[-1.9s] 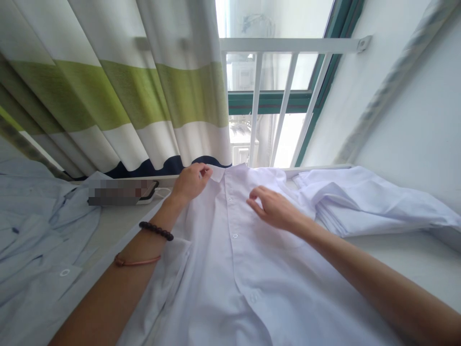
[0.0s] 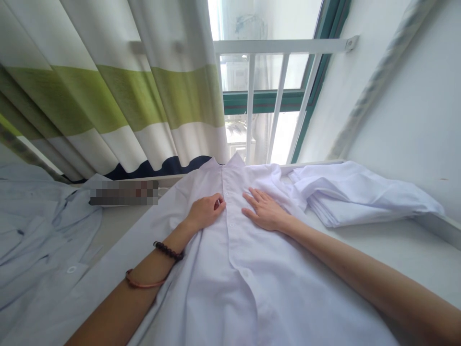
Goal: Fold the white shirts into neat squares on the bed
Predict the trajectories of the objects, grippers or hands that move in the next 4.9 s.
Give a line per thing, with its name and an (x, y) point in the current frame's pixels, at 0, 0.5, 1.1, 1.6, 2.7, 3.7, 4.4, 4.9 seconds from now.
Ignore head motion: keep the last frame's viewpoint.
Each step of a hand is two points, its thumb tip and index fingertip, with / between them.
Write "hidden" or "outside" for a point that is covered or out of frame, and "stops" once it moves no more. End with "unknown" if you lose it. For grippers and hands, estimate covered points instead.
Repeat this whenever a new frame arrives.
white long-sleeved button-up shirt: (235, 253) (234, 252) (236, 253) (235, 254) (239, 236) (246, 241) (248, 244) (244, 250)
left hand: (225, 204)/(222, 206) (226, 212)/(224, 212) (223, 207)/(223, 209) (221, 214)/(225, 210) (210, 178)/(209, 169) (223, 192)/(224, 187) (220, 215)/(217, 204) (222, 223)/(219, 203)
right hand: (243, 209)/(244, 195) (227, 247)/(244, 248) (238, 256)/(244, 260) (235, 231)/(242, 243) (251, 176)/(251, 164) (237, 199)/(241, 184) (244, 206)/(245, 195) (250, 215)/(252, 196)

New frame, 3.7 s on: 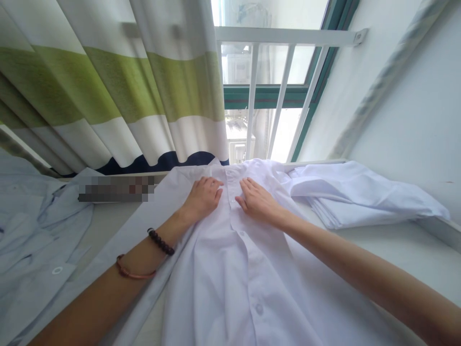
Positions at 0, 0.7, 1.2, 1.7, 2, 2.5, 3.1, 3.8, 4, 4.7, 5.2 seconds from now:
white long-sleeved button-up shirt: (245, 242) (247, 245) (242, 251) (246, 254) (246, 254) (238, 242) (243, 226) (238, 244) (235, 247) (241, 246) (240, 245)
left hand: (222, 190)/(223, 185) (218, 214)/(215, 203) (220, 223)/(218, 202) (195, 280)/(197, 283) (174, 286)/(174, 286) (200, 176)/(199, 166) (191, 151)/(190, 148) (215, 205)/(209, 188) (208, 212)/(205, 199) (173, 253)/(176, 253) (218, 197)/(223, 193)
right hand: (236, 198)/(241, 182) (243, 205)/(245, 194) (250, 215)/(252, 195) (279, 234)/(283, 239) (289, 230)/(293, 237) (267, 178)/(273, 176) (265, 152)/(268, 151) (253, 218)/(255, 199) (260, 201)/(265, 189) (264, 202)/(269, 189) (228, 210)/(237, 210)

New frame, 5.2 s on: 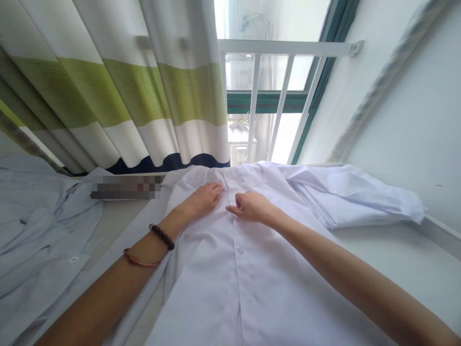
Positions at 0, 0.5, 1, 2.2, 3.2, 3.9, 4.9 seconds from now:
white long-sleeved button-up shirt: (240, 241) (239, 243) (240, 245) (241, 246) (242, 250) (238, 253) (240, 254)
left hand: (220, 196)/(225, 193) (222, 197)/(225, 189) (225, 233)/(225, 229) (233, 227)/(235, 232) (232, 232)/(232, 237) (195, 271)/(174, 288) outside/(209, 329)
right hand: (229, 208)/(238, 208) (230, 216)/(235, 219) (240, 250)/(256, 248) (244, 272)/(264, 278) (246, 284)/(269, 287) (220, 340)/(224, 303) (258, 342)/(250, 339)

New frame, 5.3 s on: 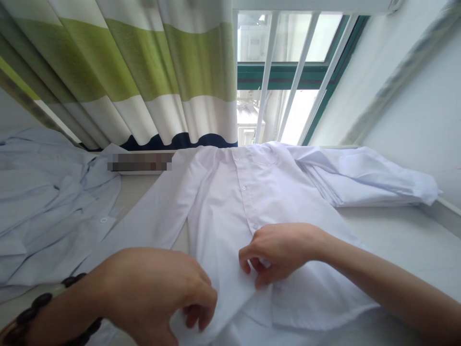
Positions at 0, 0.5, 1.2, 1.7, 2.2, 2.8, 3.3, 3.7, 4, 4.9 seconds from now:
left hand: outside/(192, 336) (222, 213)/(226, 196) (197, 232)/(200, 231) (204, 233)/(188, 237) (193, 214)/(188, 210) (204, 221)/(199, 222) (176, 319)/(173, 281) (185, 287)/(188, 295) unknown
right hand: (261, 289)/(251, 279) (249, 191)/(253, 175) (240, 217)/(243, 212) (239, 276)/(241, 274) (278, 274)/(280, 274) (265, 288)/(261, 273) (252, 255)/(265, 250) (259, 240)/(267, 245) (264, 248)/(279, 248) (263, 249)/(239, 238)

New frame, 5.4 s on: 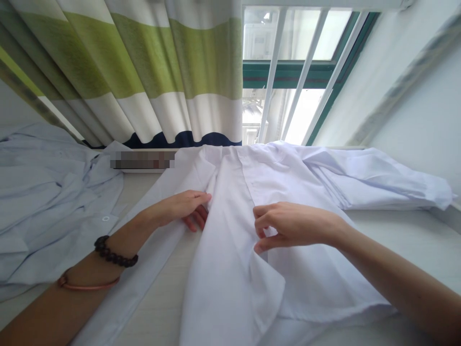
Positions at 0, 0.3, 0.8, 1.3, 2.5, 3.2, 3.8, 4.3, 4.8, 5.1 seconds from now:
white long-sleeved button-up shirt: (256, 213) (256, 213) (258, 212) (264, 213) (267, 215) (266, 215) (266, 215) (264, 217) (259, 217) (261, 218)
left hand: (217, 201)/(212, 212) (219, 204)/(222, 200) (203, 210)/(198, 204) (240, 316)/(244, 316) (272, 321)/(267, 333) (273, 315)/(266, 310) (279, 316)/(277, 327) (276, 302)/(278, 316) (247, 247)/(247, 216) (249, 212)/(247, 193)
right hand: (258, 252)/(268, 245) (269, 259)/(262, 244) (272, 248)/(269, 238) (295, 263)/(279, 258) (314, 289)/(298, 284) (300, 281)/(271, 256) (282, 268)/(270, 259) (272, 230)/(255, 202) (262, 224)/(260, 197) (264, 197)/(262, 185)

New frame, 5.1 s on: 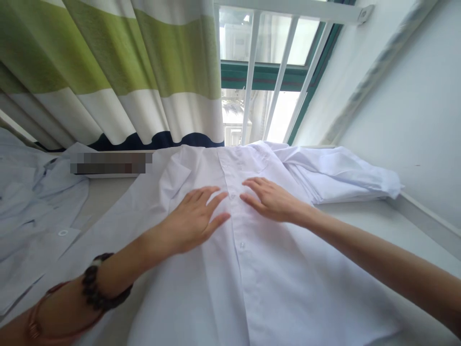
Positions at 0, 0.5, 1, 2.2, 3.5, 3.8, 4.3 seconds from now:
left hand: (225, 216)/(225, 196) (217, 210)/(212, 193) (225, 185)/(219, 172) unknown
right hand: (241, 199)/(241, 188) (238, 205)/(241, 187) (238, 187)/(242, 173) (239, 173)/(242, 162) (335, 160)/(336, 157) (287, 139)/(296, 147) (262, 178)/(260, 174)

